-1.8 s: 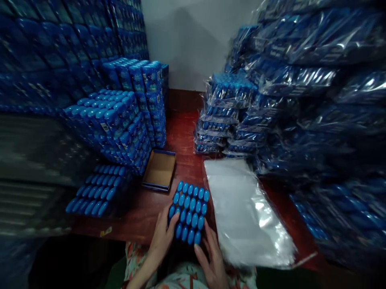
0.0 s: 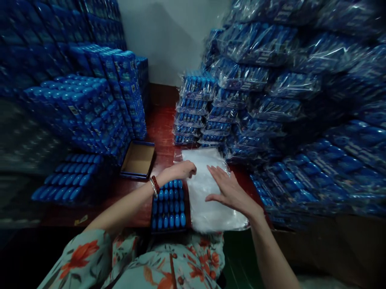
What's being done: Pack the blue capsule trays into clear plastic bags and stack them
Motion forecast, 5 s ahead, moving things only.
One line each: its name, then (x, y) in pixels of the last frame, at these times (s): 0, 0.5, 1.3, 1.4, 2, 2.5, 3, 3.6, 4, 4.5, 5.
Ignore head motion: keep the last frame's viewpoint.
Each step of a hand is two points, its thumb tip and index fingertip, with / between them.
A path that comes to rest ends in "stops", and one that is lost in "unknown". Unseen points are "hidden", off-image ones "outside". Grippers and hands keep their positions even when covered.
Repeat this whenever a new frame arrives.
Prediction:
pack of blue capsules: (168, 206) (168, 206) (168, 206) (168, 206) (168, 206) (168, 206) (168, 206) (168, 206) (162, 211) (146, 204) (154, 199)
blue cardboard tray: (169, 217) (169, 217) (169, 217) (169, 217) (169, 217) (169, 217) (169, 217) (169, 217) (166, 219) (157, 216) (159, 210)
clear plastic bag: (211, 190) (208, 191) (164, 183) (163, 182) (168, 163) (165, 171) (166, 172) (165, 171) (166, 197) (161, 197) (161, 205)
left hand: (188, 173)/(193, 176) (181, 167)/(187, 160) (161, 167)/(165, 169) (158, 161)/(164, 160) (151, 180)/(155, 182) (146, 186)/(147, 190) (148, 195)/(148, 199) (145, 195)/(148, 199) (138, 250)/(148, 248) (131, 218)/(139, 224) (135, 232)/(139, 235)
right hand: (206, 185)/(206, 168) (189, 164)/(190, 165) (181, 172)/(185, 175) (187, 167)/(188, 169) (180, 179)/(174, 175) (181, 180)/(179, 178) (184, 191)/(180, 190) (181, 190)/(177, 191) (192, 238)/(182, 236) (189, 202)/(191, 214) (182, 239)/(185, 244)

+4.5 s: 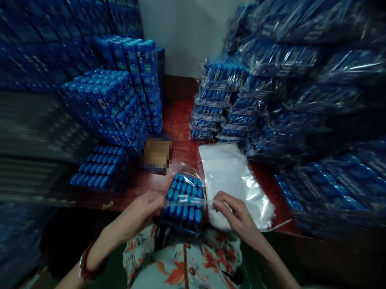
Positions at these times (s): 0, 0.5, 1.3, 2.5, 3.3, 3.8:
pack of blue capsules: (184, 200) (181, 193) hidden hidden (144, 189) (124, 181)
blue cardboard tray: (183, 210) (181, 203) (182, 200) (168, 201) (166, 201) (161, 195)
clear plastic bag: (185, 192) (183, 199) (184, 191) (176, 180) (174, 184) (173, 182)
left hand: (156, 208)/(164, 215) (157, 221)/(161, 224) (162, 181)/(174, 179) (162, 146)/(168, 146) (158, 153)/(167, 155) (147, 147)/(156, 150)
right hand: (214, 199)/(216, 212) (204, 234)/(206, 239) (206, 199)/(202, 211) (200, 174)/(194, 166) (191, 120)/(187, 123) (198, 210)/(182, 191)

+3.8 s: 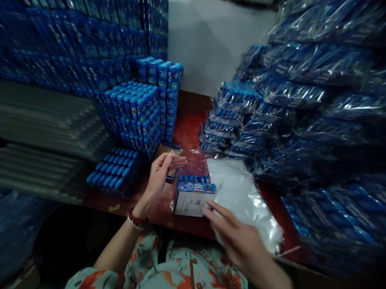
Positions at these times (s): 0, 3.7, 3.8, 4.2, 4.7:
pack of blue capsules: (195, 183) hidden (248, 76) stops
clear plastic bag: (194, 191) hidden (248, 79) stops

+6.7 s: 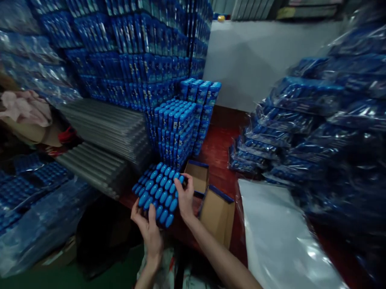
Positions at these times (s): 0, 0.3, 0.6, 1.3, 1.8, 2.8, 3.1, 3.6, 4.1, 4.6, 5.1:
pack of blue capsules: (162, 193) (224, 216) (219, 214) (215, 227) (217, 222) (228, 230) stops
blue cardboard tray: (217, 217) (217, 217) (217, 217) (216, 236) (217, 230) (228, 240) stops
clear plastic bag: (283, 237) (283, 237) (283, 237) (283, 237) (283, 237) (291, 248) (302, 256) (315, 263) (301, 248) (252, 194) (254, 176)
right hand: (178, 180)/(182, 176) (237, 199)/(240, 196) (236, 203)/(237, 201) (232, 217)/(234, 205) (219, 209)/(220, 195) (288, 253)/(288, 259) (295, 234)/(292, 245) (297, 234)/(288, 218) (276, 207)/(277, 207) (265, 193)/(263, 195) (287, 185)/(279, 179)

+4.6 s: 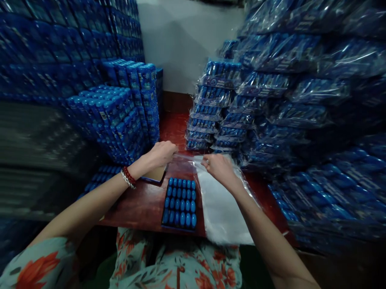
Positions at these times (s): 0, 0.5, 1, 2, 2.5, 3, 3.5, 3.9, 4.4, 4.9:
pack of blue capsules: (180, 203) (180, 203) (180, 203) (180, 203) (180, 203) (180, 203) (180, 203) (180, 203) (178, 226) (179, 212)
blue cardboard tray: (180, 212) (180, 212) (180, 212) (180, 212) (180, 212) (180, 212) (180, 212) (180, 212) (178, 230) (179, 220)
clear plastic bag: (189, 166) (187, 151) (181, 169) (178, 176) (179, 177) (177, 175) (177, 179) (179, 186) (179, 220) (180, 216)
left hand: (175, 154)/(172, 158) (162, 142)/(161, 144) (166, 188)/(170, 187) (162, 197)/(164, 197) (160, 202)/(162, 204) (160, 192)/(160, 198) (155, 207)/(156, 210) (146, 221)/(155, 213) (142, 285)/(154, 277) (156, 237)/(157, 241)
right hand: (203, 162)/(204, 165) (214, 151)/(211, 148) (197, 185)/(190, 179) (191, 192)/(187, 192) (194, 201)/(191, 197) (194, 194)/(194, 199) (198, 210)/(195, 214) (198, 219)/(194, 223) (207, 270)/(202, 274) (199, 242)/(195, 246)

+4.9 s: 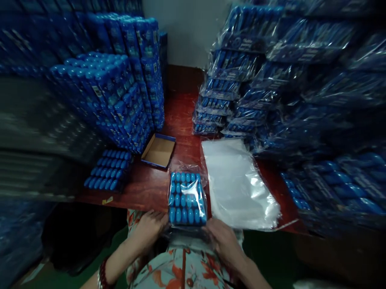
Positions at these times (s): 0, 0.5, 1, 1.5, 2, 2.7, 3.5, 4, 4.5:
pack of blue capsules: (187, 198) (188, 164) (175, 159) (170, 159) (174, 157) (181, 156) (179, 155) (171, 184) (167, 187)
blue cardboard tray: (187, 206) (185, 195) (158, 191) (155, 191) (146, 182) (169, 179) (164, 183) (165, 186) (162, 186)
clear plastic bag: (188, 202) (188, 170) (174, 166) (173, 169) (170, 163) (184, 168) (177, 173) (172, 183) (169, 186)
left hand: (163, 220)/(165, 223) (166, 142)/(170, 144) (157, 130)/(169, 134) (155, 135)/(164, 132) (143, 131)/(155, 132) (166, 182)/(177, 183) (149, 178)/(156, 182) (188, 161)/(192, 156) (173, 160)/(171, 165)
right hand: (207, 227)/(203, 230) (229, 144)/(221, 147) (194, 138)/(186, 127) (156, 133)/(155, 133) (333, 134)/(357, 117) (210, 157)/(201, 152) (200, 166)/(200, 170) (191, 177)/(192, 179) (193, 205)/(190, 207)

